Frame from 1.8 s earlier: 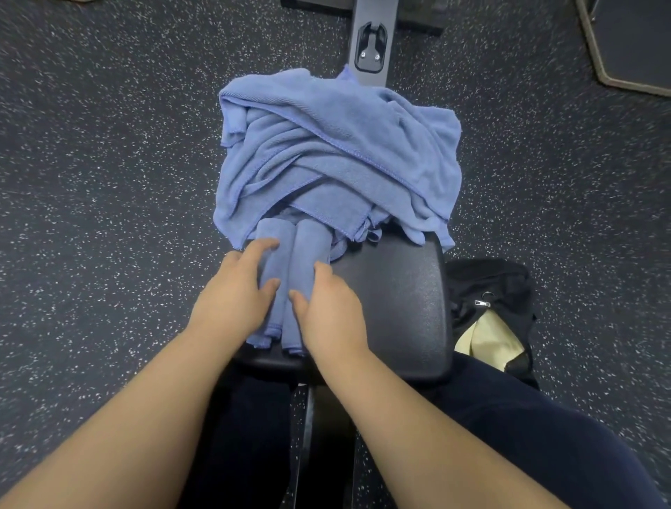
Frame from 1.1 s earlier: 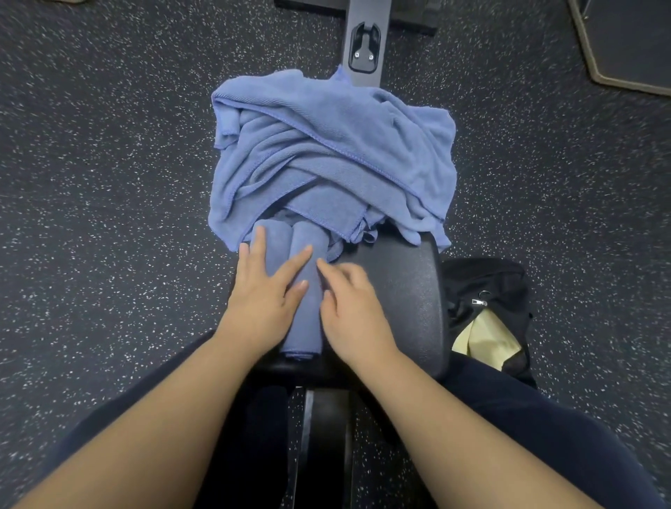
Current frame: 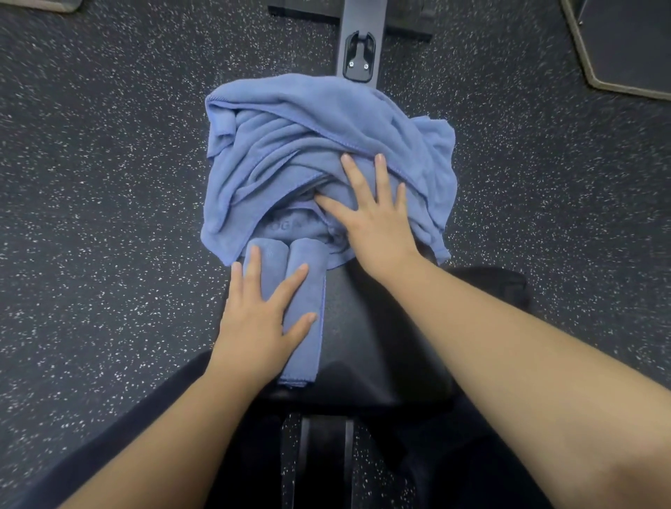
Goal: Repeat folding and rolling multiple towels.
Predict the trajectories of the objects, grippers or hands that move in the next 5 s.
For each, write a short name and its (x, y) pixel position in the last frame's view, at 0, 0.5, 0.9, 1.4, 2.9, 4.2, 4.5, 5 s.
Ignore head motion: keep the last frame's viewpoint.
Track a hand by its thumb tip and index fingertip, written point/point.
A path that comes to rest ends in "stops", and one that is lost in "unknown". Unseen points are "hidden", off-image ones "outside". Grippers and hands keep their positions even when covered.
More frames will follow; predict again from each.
blue microfiber towel: (341, 113) (341, 113) (331, 98) (331, 112) hidden hidden hidden hidden
left hand: (315, 312)/(301, 264) (310, 302)/(304, 258) (311, 302)/(306, 257) (325, 255)/(324, 183) unknown
right hand: (347, 225)/(319, 188) (337, 191)/(330, 164) (339, 157)/(342, 123) (367, 203)/(365, 160) unknown

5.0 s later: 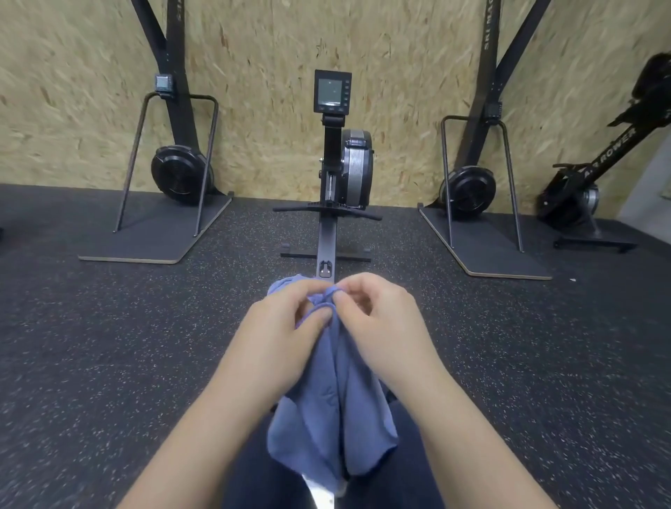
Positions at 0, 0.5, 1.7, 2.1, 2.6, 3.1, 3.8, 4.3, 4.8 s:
blue microfiber towel: (333, 394) (311, 362) (332, 406) (338, 401) (328, 402) (345, 389) (382, 324) (366, 345) (376, 328)
left hand: (329, 307)/(343, 287) (281, 271)/(290, 273) (330, 304)/(338, 302) (340, 308)/(344, 309) (340, 314)/(335, 293) (341, 308)/(339, 312) (284, 264)/(281, 273) (269, 249)/(272, 246) (263, 265)/(275, 260)
right hand: (335, 293)/(327, 295) (353, 301)/(359, 313) (338, 302)/(338, 298) (343, 302)/(332, 298) (341, 304)/(317, 296) (368, 290)/(358, 287) (483, 248)/(477, 250) (484, 253)/(474, 252) (490, 250)/(481, 250)

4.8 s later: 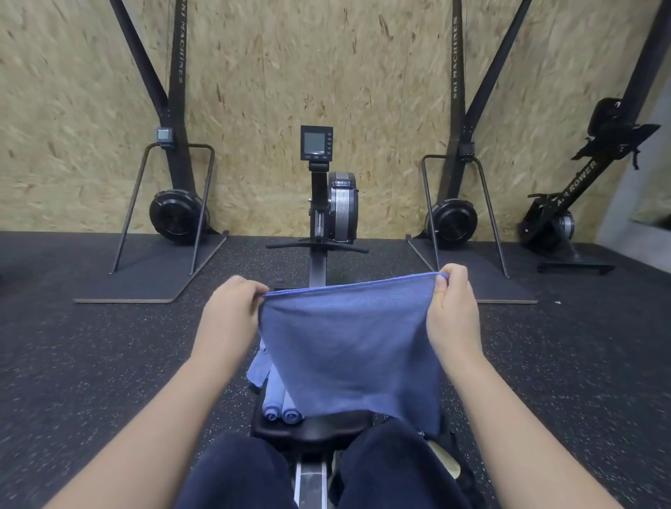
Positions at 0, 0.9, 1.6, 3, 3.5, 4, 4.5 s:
blue microfiber towel: (351, 346) (325, 392) (323, 409) (321, 365) (330, 360) (335, 376) (333, 369)
left hand: (254, 297)/(265, 292) (296, 295)/(310, 283) (327, 313)/(324, 315) (292, 302)/(298, 297) (302, 334)/(315, 317) (314, 343)/(313, 339) (311, 336)/(315, 332)
right hand: (441, 276)/(435, 276) (371, 275)/(364, 287) (332, 304)/(320, 311) (365, 283)/(362, 291) (365, 312)/(358, 314) (364, 333)/(360, 332) (358, 333)/(354, 334)

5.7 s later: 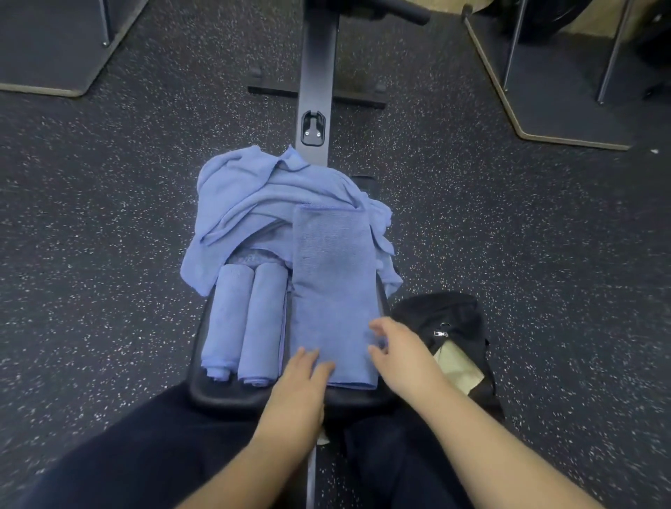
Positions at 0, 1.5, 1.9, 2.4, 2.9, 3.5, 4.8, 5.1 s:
blue microfiber towel: (334, 296) (331, 291) (332, 291) (331, 275) (331, 277) (333, 279) (334, 304) (336, 304)
left hand: (317, 421)/(331, 369) (300, 410)/(320, 380) (303, 411)/(321, 380) (308, 335)/(309, 333) (317, 337)/(323, 333) (324, 384)/(334, 366) (330, 389)/(332, 389) (336, 393)/(338, 392)
right hand: (371, 343)/(368, 319) (363, 332)/(368, 323) (359, 344)/(374, 317) (376, 312)/(366, 292) (358, 332)/(355, 324) (371, 349)/(358, 320) (363, 253)/(372, 243) (364, 226)/(367, 229)

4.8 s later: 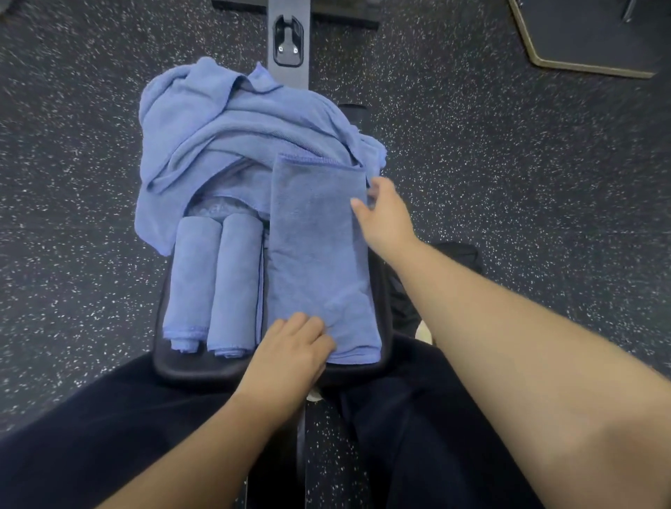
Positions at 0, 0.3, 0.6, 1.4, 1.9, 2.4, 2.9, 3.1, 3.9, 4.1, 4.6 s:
left hand: (318, 355)/(320, 354) (324, 360)/(327, 357) (316, 377)/(335, 355) (276, 388)/(297, 360) (261, 380)/(285, 347) (275, 329)/(270, 338) (278, 367)/(291, 347) (278, 356)/(291, 343) (281, 336)/(290, 331) (280, 333)/(288, 332) (286, 340)/(299, 332)
right hand: (353, 199)/(364, 186) (354, 166)/(358, 169) (362, 170)/(367, 156) (338, 391)/(355, 329) (370, 379)/(358, 359) (355, 323)/(358, 324) (377, 354)/(360, 347) (358, 351)/(356, 341) (361, 315)/(359, 310) (360, 311)/(358, 308) (370, 319)/(358, 313)

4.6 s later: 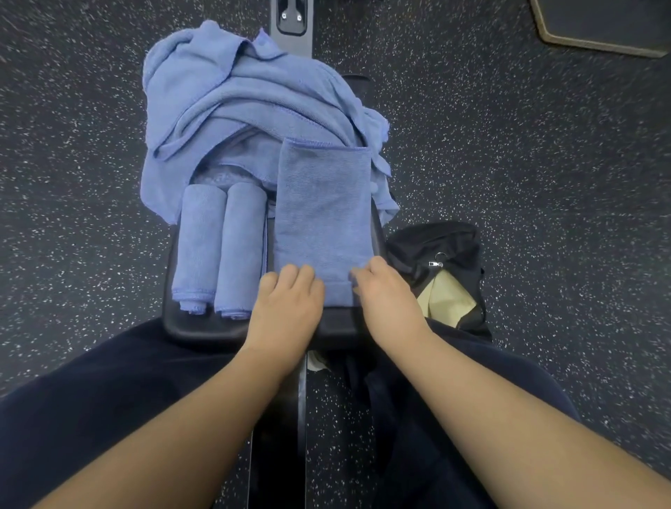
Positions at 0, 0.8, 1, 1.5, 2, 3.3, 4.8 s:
left hand: (288, 306)/(301, 298) (290, 297)/(304, 285) (287, 296)/(299, 285) (295, 285)/(304, 280) (296, 296)/(305, 278) (305, 275)/(317, 266) (305, 279)/(296, 265)
right hand: (369, 287)/(358, 282) (366, 314)/(354, 296) (363, 306)/(354, 288) (366, 289)/(351, 283) (349, 297)/(349, 280) (359, 274)/(348, 272) (341, 278)/(345, 259)

